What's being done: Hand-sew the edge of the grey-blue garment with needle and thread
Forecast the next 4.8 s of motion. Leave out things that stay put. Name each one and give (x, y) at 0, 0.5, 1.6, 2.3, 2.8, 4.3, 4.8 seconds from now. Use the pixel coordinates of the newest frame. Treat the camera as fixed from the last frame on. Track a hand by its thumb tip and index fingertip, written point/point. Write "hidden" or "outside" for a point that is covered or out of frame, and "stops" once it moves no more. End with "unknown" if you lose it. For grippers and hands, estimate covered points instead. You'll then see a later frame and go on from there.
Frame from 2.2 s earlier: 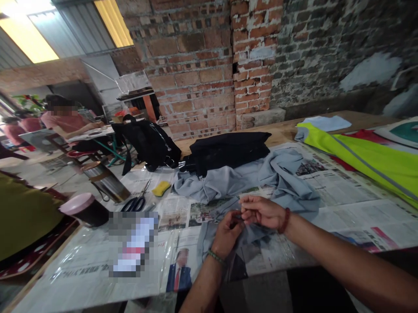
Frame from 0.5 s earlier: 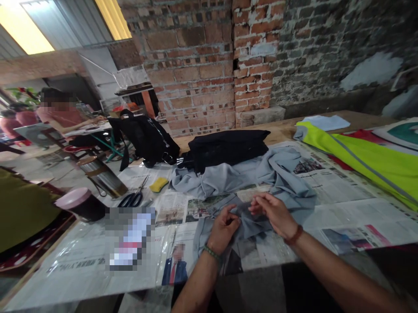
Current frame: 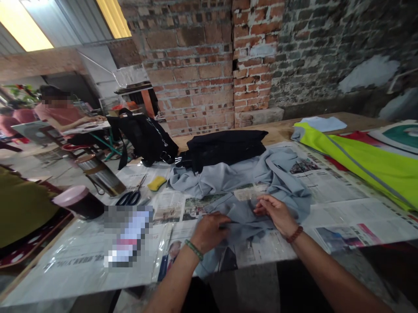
grey-blue garment: (250, 203) (254, 203) (255, 204) (256, 203) (247, 205) (266, 196) (253, 210)
sewing needle with thread: (257, 197) (260, 211) (237, 229) (240, 224) (237, 222) (239, 195) (236, 178)
left hand: (228, 232)/(235, 225) (234, 225)/(237, 224) (234, 226)/(236, 226) (237, 228)/(239, 229) (236, 228)/(239, 229) (235, 226)/(236, 228) (233, 225)/(234, 226)
right hand: (261, 200)/(258, 200) (265, 216)/(258, 215) (241, 233)/(238, 241) (240, 229)/(242, 228) (254, 207)/(250, 209) (237, 198)/(239, 200) (238, 183)/(237, 182)

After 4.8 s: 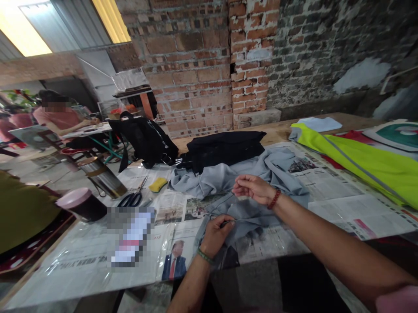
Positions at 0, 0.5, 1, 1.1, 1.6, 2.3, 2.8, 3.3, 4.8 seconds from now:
grey-blue garment: (253, 208) (255, 204) (255, 203) (256, 203) (265, 196) (265, 196) (268, 194) (267, 196) (260, 201)
sewing needle with thread: (236, 177) (249, 145) (240, 159) (235, 178) (232, 213) (231, 214) (233, 215) (234, 211) (230, 216)
right hand: (238, 182)/(237, 181) (247, 152)/(246, 151) (243, 164)/(241, 164) (240, 182)/(236, 183) (238, 212)/(237, 216) (238, 211)/(232, 217) (232, 209)/(229, 204) (231, 209)/(236, 213) (235, 224)/(230, 224)

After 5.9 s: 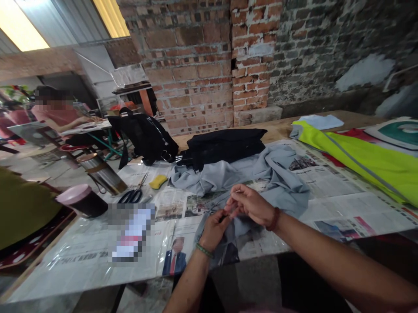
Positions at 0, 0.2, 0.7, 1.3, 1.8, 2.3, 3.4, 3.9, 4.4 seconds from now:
grey-blue garment: (269, 192) (252, 208) (256, 201) (256, 201) (256, 201) (256, 200) (256, 198) (258, 200) (259, 200)
sewing needle with thread: (232, 191) (238, 176) (253, 148) (253, 159) (273, 190) (272, 188) (263, 201) (238, 231) (238, 227)
left hand: (233, 216)/(234, 218) (232, 216)/(233, 220) (232, 216)/(232, 219) (232, 216)/(232, 219) (232, 223)/(237, 217) (222, 225)/(222, 230) (231, 221)/(233, 222) (235, 223)/(237, 223) (236, 224)/(237, 224)
right hand: (232, 194)/(233, 195) (236, 180)/(239, 180) (253, 152)/(254, 152) (251, 166)/(252, 165) (274, 192)/(272, 192) (272, 191)/(271, 190) (266, 204)/(262, 204) (243, 234)/(239, 237) (239, 230)/(238, 234)

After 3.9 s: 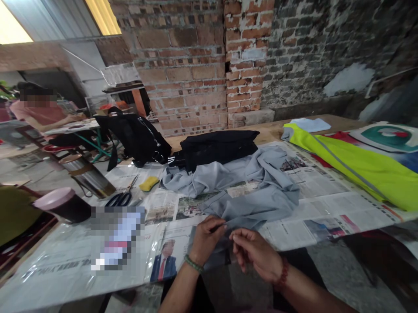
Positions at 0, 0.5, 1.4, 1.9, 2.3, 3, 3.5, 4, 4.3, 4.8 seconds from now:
grey-blue garment: (250, 202) (250, 202) (251, 202) (251, 202) (255, 198) (260, 198) (245, 217) (250, 205) (250, 206) (243, 210)
sewing needle with thread: (229, 234) (229, 230) (231, 227) (230, 224) (226, 218) (230, 208) (227, 191) (238, 159) (241, 151) (248, 192)
right hand: (233, 237)/(230, 240) (230, 232)/(229, 237) (231, 231)/(231, 234) (248, 223)/(245, 224) (227, 214)/(234, 223) (229, 206)/(233, 211) (229, 194)/(229, 193) (238, 164)/(238, 163) (241, 158)/(240, 156) (248, 193)/(248, 193)

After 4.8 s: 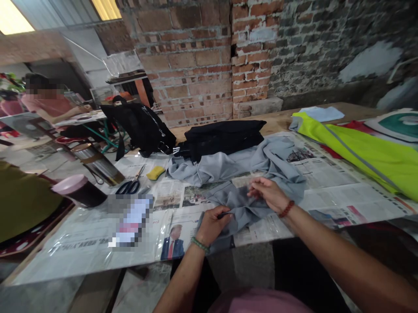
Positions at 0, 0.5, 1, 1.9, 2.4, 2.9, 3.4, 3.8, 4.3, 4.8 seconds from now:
grey-blue garment: (246, 198) (253, 197) (253, 197) (253, 196) (254, 196) (250, 200) (260, 188) stops
sewing needle with thread: (251, 181) (268, 179) (269, 180) (267, 178) (268, 178) (248, 189) (238, 211) (238, 213) (236, 214) (235, 211)
left hand: (232, 217)/(232, 215) (218, 216)/(222, 215) (207, 228)/(213, 227) (232, 227)/(234, 214) (228, 221)/(236, 208) (231, 226)/(238, 220) (231, 227)/(238, 222) stops
right hand: (251, 182)/(252, 182) (268, 183)/(267, 184) (269, 184)/(268, 184) (268, 182)/(268, 181) (268, 182)/(268, 181) (253, 191)/(248, 191) (246, 211)/(240, 214) (247, 213)/(242, 217) (245, 216)/(233, 212) (235, 210)/(239, 216)

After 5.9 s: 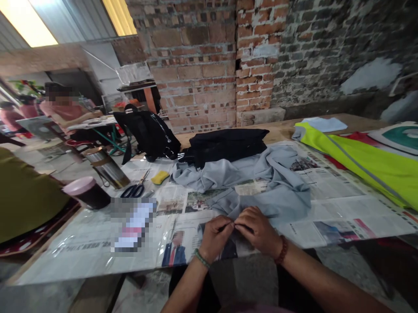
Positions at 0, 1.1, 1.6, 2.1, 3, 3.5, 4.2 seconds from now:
grey-blue garment: (260, 199) (263, 201) (272, 197) (259, 203) stops
sewing needle with thread: (234, 223) (231, 224) (234, 202) (251, 166) (262, 159) (230, 225) (231, 222)
left hand: (234, 224)/(236, 231) (231, 225)/(234, 231) (234, 226)/(236, 233) (232, 223)/(234, 230) (226, 218)/(228, 217) (226, 219)/(228, 218) (227, 221)/(229, 220)
right hand: (238, 226)/(236, 227) (236, 229)/(231, 230) (235, 203)/(235, 203) (251, 170)/(251, 168) (263, 164)/(262, 163) (231, 230)/(230, 232) (231, 226)/(231, 227)

